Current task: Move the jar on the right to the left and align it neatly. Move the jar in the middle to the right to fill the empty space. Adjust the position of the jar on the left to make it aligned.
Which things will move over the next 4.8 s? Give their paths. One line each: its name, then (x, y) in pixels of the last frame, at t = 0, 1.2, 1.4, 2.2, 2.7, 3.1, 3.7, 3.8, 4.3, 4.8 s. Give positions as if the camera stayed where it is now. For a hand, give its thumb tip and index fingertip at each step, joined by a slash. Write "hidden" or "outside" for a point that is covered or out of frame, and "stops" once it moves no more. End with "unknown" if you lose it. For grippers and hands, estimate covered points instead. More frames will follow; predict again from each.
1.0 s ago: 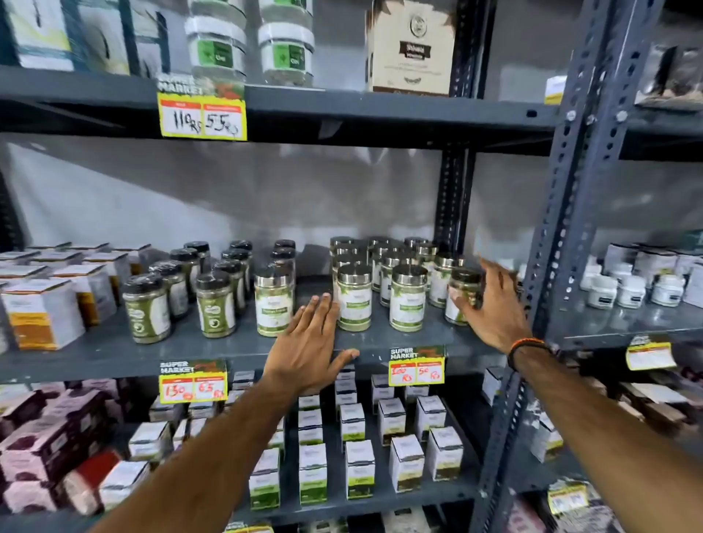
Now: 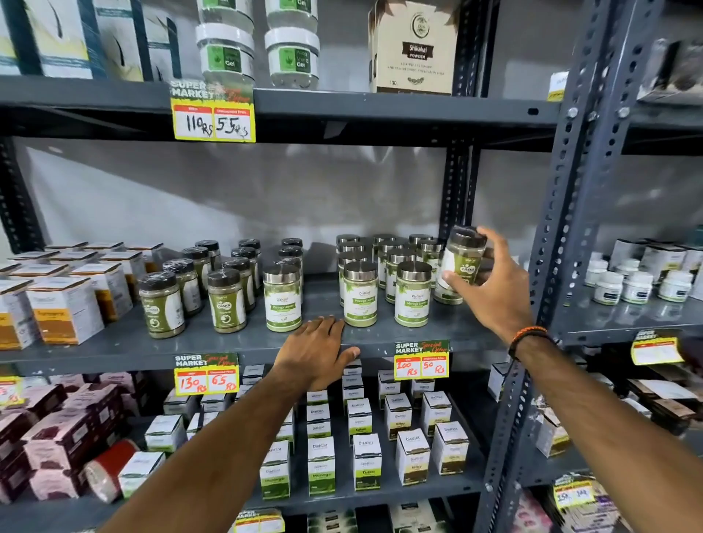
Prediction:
green-label jar with dark lid: (461, 262) (247, 313) stops
white-and-green label jar with silver lid: (282, 297) (282, 297) (282, 297) (285, 296) (296, 278) (388, 242) (468, 290) (465, 295) (464, 294) (468, 290)
left hand: (358, 345)/(341, 316) (139, 348)/(133, 331) (142, 350)/(137, 328) (144, 351)/(138, 328) (139, 330)/(128, 302) (284, 279)/(267, 240) (352, 338)/(329, 313) stops
right hand: (444, 275)/(480, 231) (226, 331)/(254, 277) (225, 332)/(256, 273) (270, 324)/(299, 283) (287, 307)/(306, 277) (380, 272)/(402, 238) (460, 314)/(482, 287) (458, 318)/(479, 293) (438, 321)/(469, 308) (449, 316)/(465, 307)

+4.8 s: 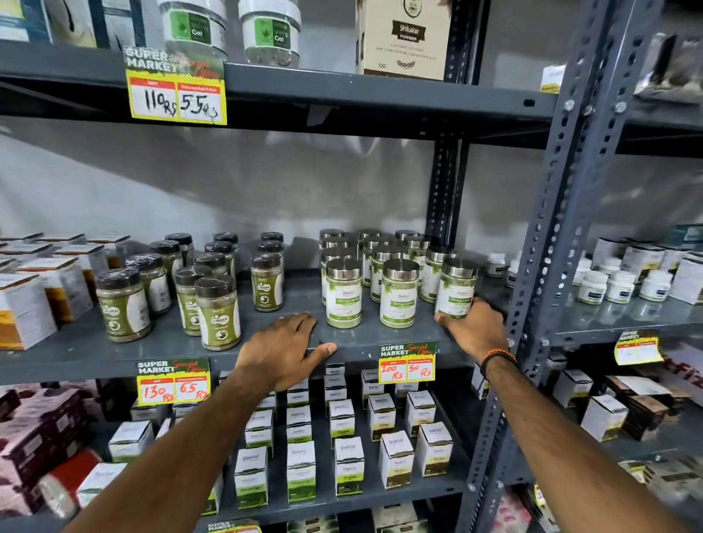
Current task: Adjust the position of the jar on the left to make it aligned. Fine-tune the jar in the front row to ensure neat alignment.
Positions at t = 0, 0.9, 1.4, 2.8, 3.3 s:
green-label jar with dark lid: (218, 313) (218, 313) hidden (254, 306) (261, 299)
left hand: (333, 343)/(312, 314) (334, 343)/(312, 314) (313, 287)/(292, 241) (110, 355)/(97, 326) (109, 356)/(95, 328)
right hand: (436, 317)/(452, 307) (434, 319)/(457, 311) (357, 266)/(394, 240) (229, 336)/(257, 321) (233, 329)/(263, 319)

